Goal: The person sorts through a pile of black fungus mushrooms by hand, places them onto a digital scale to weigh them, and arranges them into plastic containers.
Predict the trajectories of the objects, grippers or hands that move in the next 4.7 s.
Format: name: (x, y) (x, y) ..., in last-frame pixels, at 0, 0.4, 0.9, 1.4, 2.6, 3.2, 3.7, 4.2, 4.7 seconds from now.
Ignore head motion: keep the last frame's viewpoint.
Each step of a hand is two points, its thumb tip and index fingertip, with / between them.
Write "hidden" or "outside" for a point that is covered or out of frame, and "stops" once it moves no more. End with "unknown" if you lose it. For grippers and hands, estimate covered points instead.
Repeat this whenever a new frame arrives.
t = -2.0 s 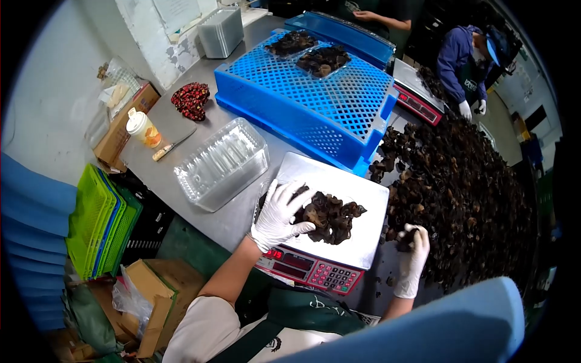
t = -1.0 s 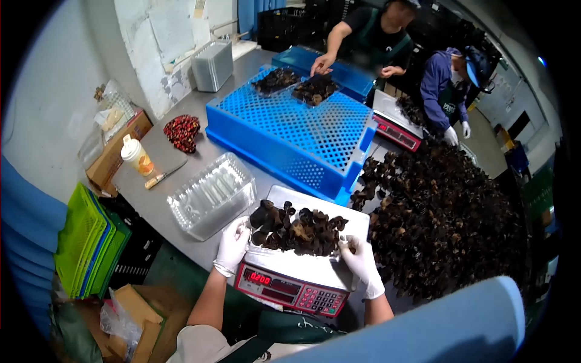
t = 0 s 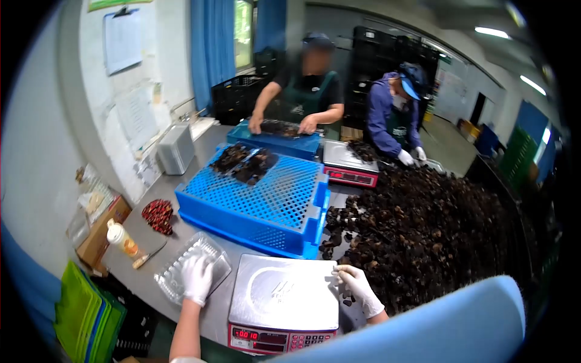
clear plastic container: (191, 266) (197, 269) (264, 297) stops
handful of black fungus: hidden hidden hidden hidden (378, 326) (373, 331) (379, 333) (388, 336) (388, 336)
left hand: (210, 265)/(207, 260) (195, 274)/(195, 275) (250, 312)/(253, 311) (356, 331)/(364, 321) (378, 320)/(382, 311) (364, 322)/(367, 315) (350, 336)/(360, 327) (379, 313)/(385, 304) (382, 326)/(386, 321)
right hand: (338, 274)/(333, 270) (341, 306)/(336, 301) (349, 339)/(345, 334) (407, 306)/(415, 299) (390, 333)/(397, 318) (389, 326)/(388, 320) (395, 325)/(398, 319) (414, 320)/(413, 318) (429, 325)/(427, 325)

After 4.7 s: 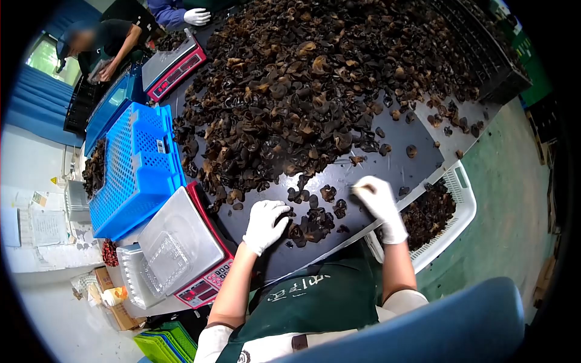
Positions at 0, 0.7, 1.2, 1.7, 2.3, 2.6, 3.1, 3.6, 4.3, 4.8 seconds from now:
handful of black fungus: (313, 221) (297, 219) (282, 215) (154, 270) (164, 262) stops
small clump of black fungus: hidden hidden hidden (274, 247) (280, 248) (283, 249) (296, 240) (239, 267) (154, 269) hidden
left hand: (285, 219)/(287, 209) (267, 209)/(258, 194) (283, 206)/(278, 201) (141, 262)/(142, 257) (151, 277)/(148, 270) (281, 262)/(277, 239) (298, 238)/(297, 228) (247, 243)/(253, 238) (180, 264)/(161, 252) (241, 263)/(223, 243)
right hand: (355, 190)/(355, 189) (311, 235)/(315, 191) (289, 220)/(276, 201) (156, 277)/(136, 261) (222, 227)/(216, 219) (296, 216)/(291, 208) (310, 241)/(306, 234) (261, 267)/(242, 249) (285, 230)/(289, 206) (277, 254)/(275, 233)

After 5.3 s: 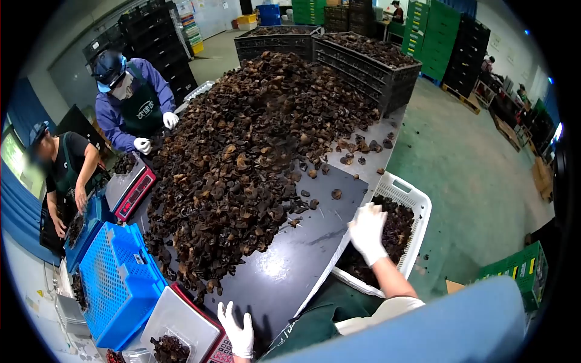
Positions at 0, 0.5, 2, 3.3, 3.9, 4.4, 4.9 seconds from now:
handful of black fungus: hidden hidden (261, 285) (263, 294) (218, 318) (158, 358) (163, 359)
left hand: (248, 318)/(230, 304) (245, 258)/(232, 244) (271, 308)/(261, 305) (269, 310)/(262, 306) (183, 357)/(177, 357) outside/(146, 358) outside
right hand: (352, 223)/(364, 209) (377, 202)/(391, 190) (286, 271)/(278, 265) (288, 305)/(273, 297) (221, 322)/(212, 318) (166, 356)/(148, 346) (159, 355)/(144, 339)

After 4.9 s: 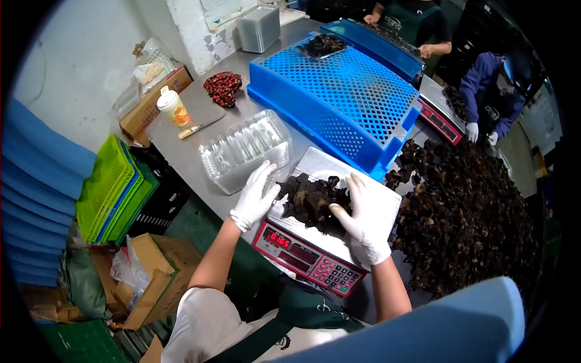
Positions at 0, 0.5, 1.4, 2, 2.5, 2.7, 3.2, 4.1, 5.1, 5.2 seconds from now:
clear plastic container: (311, 201) (320, 210) stops
piece of black fungus: hidden hidden hidden hidden (359, 205) (362, 204) (376, 213) (340, 264) (328, 280) (330, 278)
left hand: (277, 189)/(273, 167) (295, 205)/(289, 176) (294, 224)/(299, 187) (272, 200)/(269, 177) (273, 202)/(273, 182) (272, 201)/(272, 181) (269, 200)/(268, 181) (330, 278)/(342, 254) (320, 285)/(327, 278) (322, 282)/(330, 276)
right hand: (335, 206)/(351, 180) (321, 224)/(336, 186) (378, 215)/(380, 203) (377, 210)/(376, 204) (358, 208)/(360, 206) (367, 203)/(370, 203) (388, 208)/(386, 208) (349, 265)/(338, 273) (338, 281)/(334, 279) (346, 278)/(342, 272)

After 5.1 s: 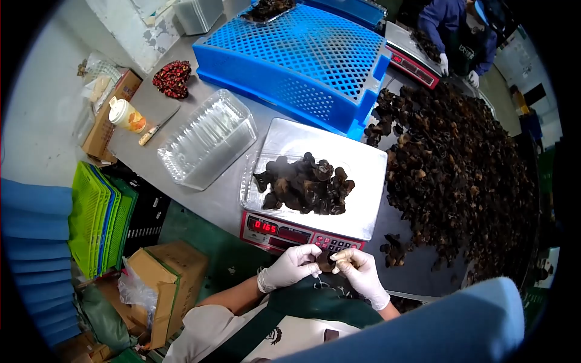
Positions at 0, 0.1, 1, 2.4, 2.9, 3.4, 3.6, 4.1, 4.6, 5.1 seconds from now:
clear plastic container: (300, 185) (300, 185) (300, 185) (300, 185) (301, 183) (302, 105) (290, 81) (291, 18) stops
clear plastic container: (206, 138) (206, 138) (206, 138) (206, 138) (206, 138) (206, 138) (206, 138) (206, 138) (212, 139) (255, 142)
piece of black fungus: (325, 261) (326, 259) (342, 271) hidden hidden hidden hidden hidden hidden hidden
left hand: (318, 268)/(323, 260) (319, 265)/(326, 256) (338, 281)/(348, 267) (217, 191)/(216, 180) (248, 186)/(248, 173) (249, 119)/(248, 109) (248, 102)/(242, 93) (240, 105)/(241, 94) (203, 148)/(204, 150) (242, 164)/(242, 164)
right hand: (336, 261)/(331, 259) (344, 256)/(337, 251) (347, 278)/(346, 277) (411, 231)/(409, 231) (352, 208)/(356, 195) (361, 116)/(358, 108) (355, 126)/(350, 119) (393, 179)/(386, 174) (392, 252)/(400, 243) (392, 245)/(398, 240)

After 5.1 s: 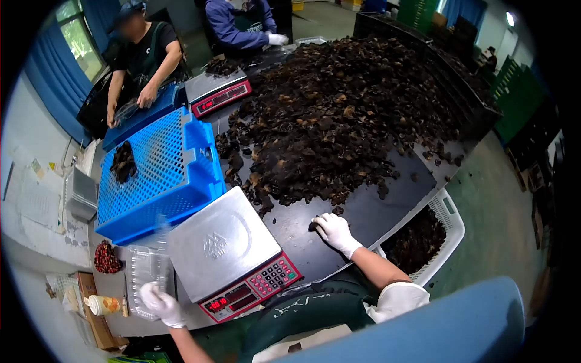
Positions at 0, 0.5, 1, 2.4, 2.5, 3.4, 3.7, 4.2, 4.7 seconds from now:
clear plastic container: (154, 265) (220, 255) (219, 249) stops
few black fungus pieces: (316, 226) (228, 259) (228, 248) stops
left hand: (153, 284)/(154, 283) (229, 280)/(228, 277) (233, 281)/(228, 274) (318, 208)/(316, 192) (320, 216)/(321, 208) (308, 213)/(304, 203) (331, 208)/(324, 191) (307, 222)/(297, 210) (317, 221)/(313, 211)
right hand: (316, 228)/(315, 221) (233, 263)/(227, 254) (335, 179)/(337, 170) (337, 205)/(333, 189) (341, 220)/(336, 210) (394, 221)/(394, 218) (394, 196)/(396, 188) (366, 188)/(367, 180) (355, 180)/(354, 178)

